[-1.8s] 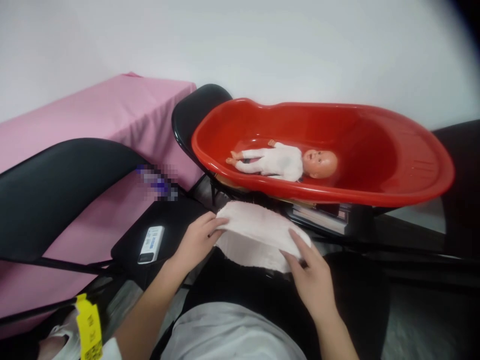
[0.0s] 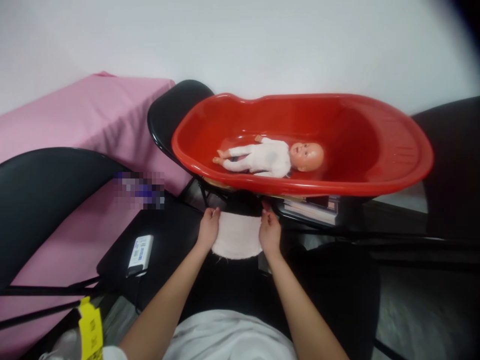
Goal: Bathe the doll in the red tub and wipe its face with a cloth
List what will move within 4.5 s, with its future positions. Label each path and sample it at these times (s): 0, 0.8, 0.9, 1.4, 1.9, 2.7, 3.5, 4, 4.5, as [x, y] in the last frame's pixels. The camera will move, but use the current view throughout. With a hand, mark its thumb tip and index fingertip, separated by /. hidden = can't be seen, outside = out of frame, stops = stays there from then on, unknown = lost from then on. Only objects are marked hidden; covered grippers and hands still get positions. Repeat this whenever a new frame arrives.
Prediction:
white washcloth: [238, 235] [242, 236] [242, 235] [237, 236] [242, 239] [254, 243] [278, 239] [276, 234] [280, 243]
left hand: [218, 209]/[218, 216] [234, 223]/[234, 203] [235, 223]/[235, 203] [229, 217]/[228, 201] unknown
right hand: [265, 211]/[261, 220] [233, 238]/[232, 217] [236, 238]/[236, 215] [251, 229]/[258, 209] [268, 240]/[265, 237] [278, 241]/[267, 235] [296, 233]/[281, 227] [293, 235]/[281, 237] [293, 234]/[279, 226]

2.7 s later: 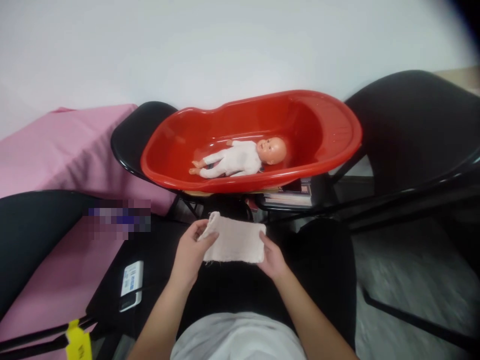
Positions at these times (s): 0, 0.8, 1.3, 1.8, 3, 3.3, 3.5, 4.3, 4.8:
white washcloth: [235, 240] [257, 231] [255, 226] [260, 234] [267, 243] [273, 234] [272, 236] [267, 242] [266, 244]
left hand: [217, 232]/[212, 223] [263, 237]/[264, 223] [267, 241]/[272, 229] [250, 225]/[245, 213] [258, 222]/[262, 225] [265, 223]/[265, 221] [266, 226]/[266, 225] [263, 224]/[262, 229] [261, 230]/[261, 230]
right hand: [258, 232]/[249, 230] [273, 222]/[260, 220] [270, 224]/[261, 229] [270, 223]/[257, 219] [283, 223]/[272, 224] [292, 220]/[280, 219] [290, 219]/[279, 219] [284, 220]/[272, 223] [277, 222]/[272, 228]

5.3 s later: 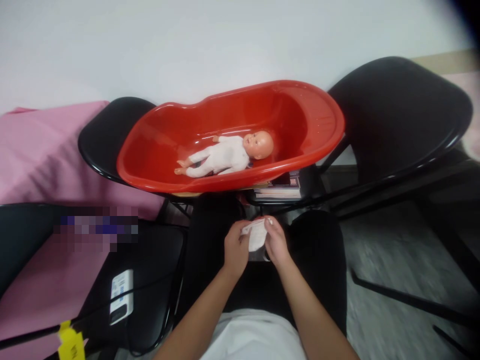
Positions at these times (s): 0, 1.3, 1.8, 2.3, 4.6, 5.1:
white washcloth: [256, 235] [257, 240] [269, 150] [248, 123] hidden [236, 150]
baby doll with white body: [229, 154] [229, 154] [229, 158] [230, 161] [228, 145] [228, 141]
left hand: [247, 232]/[252, 225] [236, 225]/[234, 221] unknown
right hand: [267, 219]/[263, 219] [267, 223]/[262, 223] [278, 123]/[282, 123] [248, 123]/[249, 126] unknown

